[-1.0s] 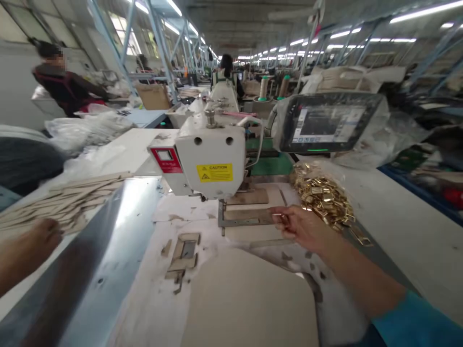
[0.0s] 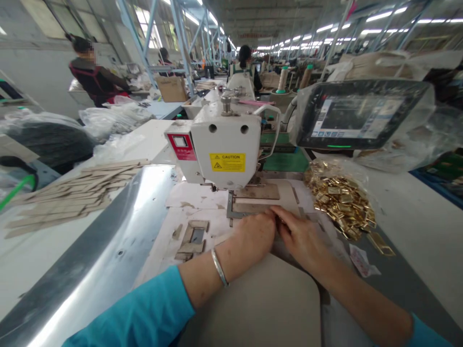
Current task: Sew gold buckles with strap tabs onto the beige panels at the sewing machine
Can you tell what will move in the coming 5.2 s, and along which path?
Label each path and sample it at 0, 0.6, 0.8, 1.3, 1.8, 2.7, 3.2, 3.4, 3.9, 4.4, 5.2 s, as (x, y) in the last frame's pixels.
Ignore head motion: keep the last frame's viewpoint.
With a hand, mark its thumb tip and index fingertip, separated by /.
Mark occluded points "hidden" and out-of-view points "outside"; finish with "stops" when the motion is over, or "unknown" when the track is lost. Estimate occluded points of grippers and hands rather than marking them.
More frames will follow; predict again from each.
beige strap tab: (271, 211) (274, 205) (273, 203) (270, 200) (268, 201) (271, 201) (266, 202) (264, 201) (269, 202) stops
gold buckle: (280, 210) (287, 205) (285, 203) hidden hidden (285, 202) (283, 204) (283, 203) (282, 202) (281, 198) (283, 203)
left hand: (266, 224)/(269, 220) (271, 226)/(266, 200) (273, 224)/(265, 199) (273, 223)/(263, 198) (271, 222)/(254, 197) (268, 220)/(269, 202) (270, 222)/(259, 204) (266, 219)/(251, 207) (266, 220)/(265, 202) stops
right hand: (281, 221)/(268, 209) (280, 200)/(285, 205) (279, 199)/(285, 204) (277, 195)/(283, 199) (274, 195)/(279, 200) (274, 195)/(286, 201) (277, 199)/(284, 205) (276, 199)/(283, 205) (275, 199)/(282, 205) (275, 197)/(282, 198) (279, 199)/(286, 198)

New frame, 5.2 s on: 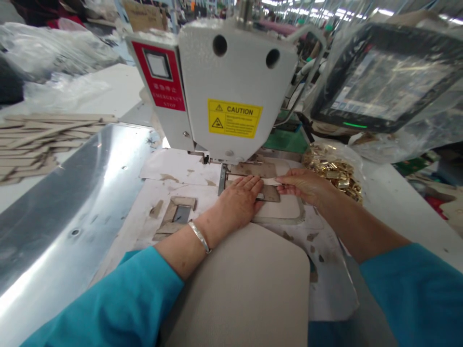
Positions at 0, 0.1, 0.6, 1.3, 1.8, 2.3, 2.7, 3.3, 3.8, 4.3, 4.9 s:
beige strap tab: (266, 181) (266, 181) (268, 181) (257, 181) (261, 181) (252, 180) (259, 181) (241, 179) (252, 181) (255, 182) (243, 179)
gold buckle: (281, 184) (281, 184) (281, 184) (277, 184) (280, 185) (278, 183) (278, 184) (277, 184) (279, 186) (278, 185) (267, 183)
beige rounded panel: (273, 202) (273, 202) (273, 202) (273, 202) (273, 202) (273, 202) (273, 202) (273, 202) (267, 203) (264, 202) (248, 199)
left hand: (263, 201)/(262, 182) (263, 201)/(262, 182) (262, 201)/(262, 182) (260, 203)/(248, 187) (260, 206)/(256, 188) (287, 209)/(281, 190) (262, 202)/(249, 189) (275, 202)/(268, 190) (241, 203)/(239, 189) (239, 197)/(231, 182) (224, 195)/(216, 183)
right hand: (276, 180)/(285, 179) (276, 180)/(285, 179) (273, 183)/(282, 181) (272, 183)/(279, 183) (277, 183)/(281, 185) (274, 183)/(280, 184) (274, 185)/(278, 185) (275, 185)/(280, 187) (276, 183)/(279, 186) (276, 184)/(278, 186) (264, 182)/(266, 186)

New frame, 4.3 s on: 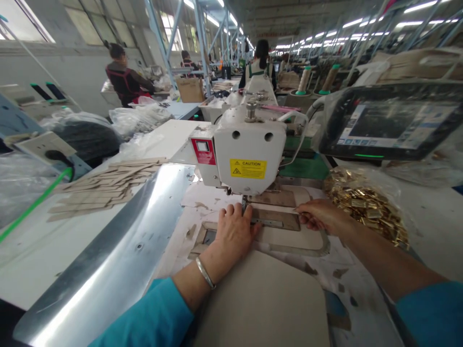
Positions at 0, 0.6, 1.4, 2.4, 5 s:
beige strap tab: (275, 208) (263, 206) (235, 198) (273, 202) hidden
gold buckle: (298, 212) (286, 210) (254, 202) (297, 208) hidden
beige rounded panel: (281, 229) (266, 226) (238, 219) (278, 223) hidden
beige rounded panel: (266, 304) (266, 304) (266, 304) (266, 304) (309, 225)
left hand: (259, 223)/(251, 209) (246, 221)/(238, 209) (222, 212)/(212, 202) (252, 230)/(245, 218) (292, 304)/(286, 262)
right hand: (296, 210)/(298, 213) (283, 209)/(285, 213) (254, 202)/(253, 204) (294, 205)/(298, 207) (330, 211)/(324, 208)

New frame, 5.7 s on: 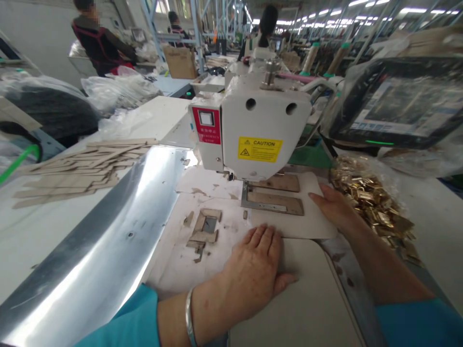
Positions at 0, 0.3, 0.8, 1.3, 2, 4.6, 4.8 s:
beige rounded panel: (293, 210) (288, 210) (283, 210) (284, 209) (286, 210) (321, 197) (321, 197)
beige strap tab: hidden hidden hidden hidden hidden (198, 191) (276, 218)
gold buckle: hidden hidden hidden hidden hidden (314, 208) (305, 213)
left hand: (296, 279)/(281, 235) (291, 271)/(272, 230) (283, 263)/(268, 227) (283, 265)/(277, 233) (285, 260)/(280, 235) (188, 199)/(188, 191) (273, 226)/(275, 218)
right hand: (309, 193)/(304, 188) (304, 191)/(299, 187) (316, 194)/(319, 176) (321, 251)/(307, 226) (317, 253)/(304, 234) (321, 207)/(318, 203) (308, 207)/(303, 200)

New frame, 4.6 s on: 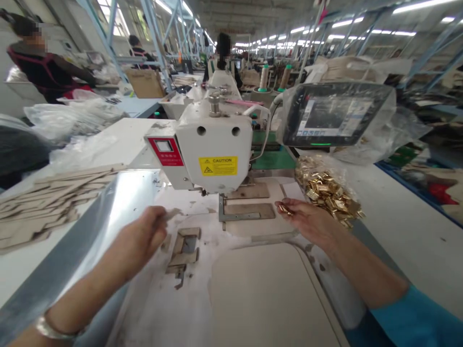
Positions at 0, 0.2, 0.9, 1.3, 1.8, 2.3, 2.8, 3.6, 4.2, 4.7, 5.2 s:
beige strap tab: (172, 213) (250, 224) (265, 216) (263, 219) (267, 219) (261, 210) (260, 206) (258, 202) (262, 201) stops
gold buckle: (283, 208) (276, 214) (273, 228) (273, 227) (274, 231) (269, 210) (281, 216) (271, 201) (271, 202) (274, 200) (276, 201)
left hand: (161, 224)/(161, 216) (247, 233)/(249, 225) (267, 226)/(270, 227) (267, 228)/(269, 229) (265, 227)/(272, 221) (252, 220)/(255, 218) (271, 212)/(276, 201) (260, 223)/(250, 201) (259, 220)/(259, 201) (265, 219)/(262, 201) (264, 219)/(262, 200)
right hand: (288, 206)/(285, 203) (277, 208)/(272, 203) (275, 225)/(266, 211) (276, 231)/(264, 208) (271, 224)/(264, 223) (271, 213)/(264, 217) (273, 216)/(271, 218) (262, 197)/(272, 204) (262, 202)/(275, 204) (267, 200)/(276, 201) (270, 198)/(274, 196)

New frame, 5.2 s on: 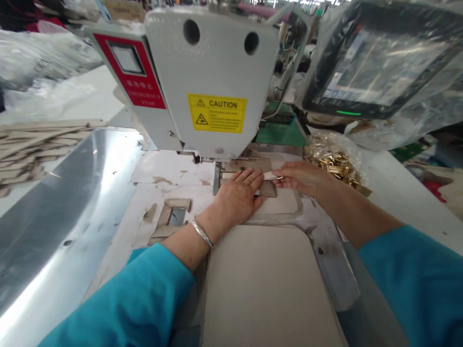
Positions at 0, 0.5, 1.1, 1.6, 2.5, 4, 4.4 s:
beige rounded panel: (271, 199) (271, 199) (271, 199) (260, 196) (245, 195) (253, 191) (258, 190)
beige strap tab: (266, 175) (266, 175) (267, 177) (250, 177) (236, 176) (244, 172) (247, 172)
gold buckle: (279, 178) (279, 178) (277, 179) (274, 180) (260, 177) (267, 173) (272, 174)
left hand: (264, 196)/(264, 176) (264, 196)/(263, 176) (264, 197)/(264, 177) (238, 195)/(239, 180) (221, 192)/(210, 182) (215, 197)/(214, 182) (232, 210)/(232, 200)
right hand: (273, 174)/(278, 172) (273, 176)/(276, 173) (271, 177)/(276, 176) (272, 177)/(276, 179) (256, 177)/(260, 178) (266, 173)/(268, 174) (272, 174)/(274, 174)

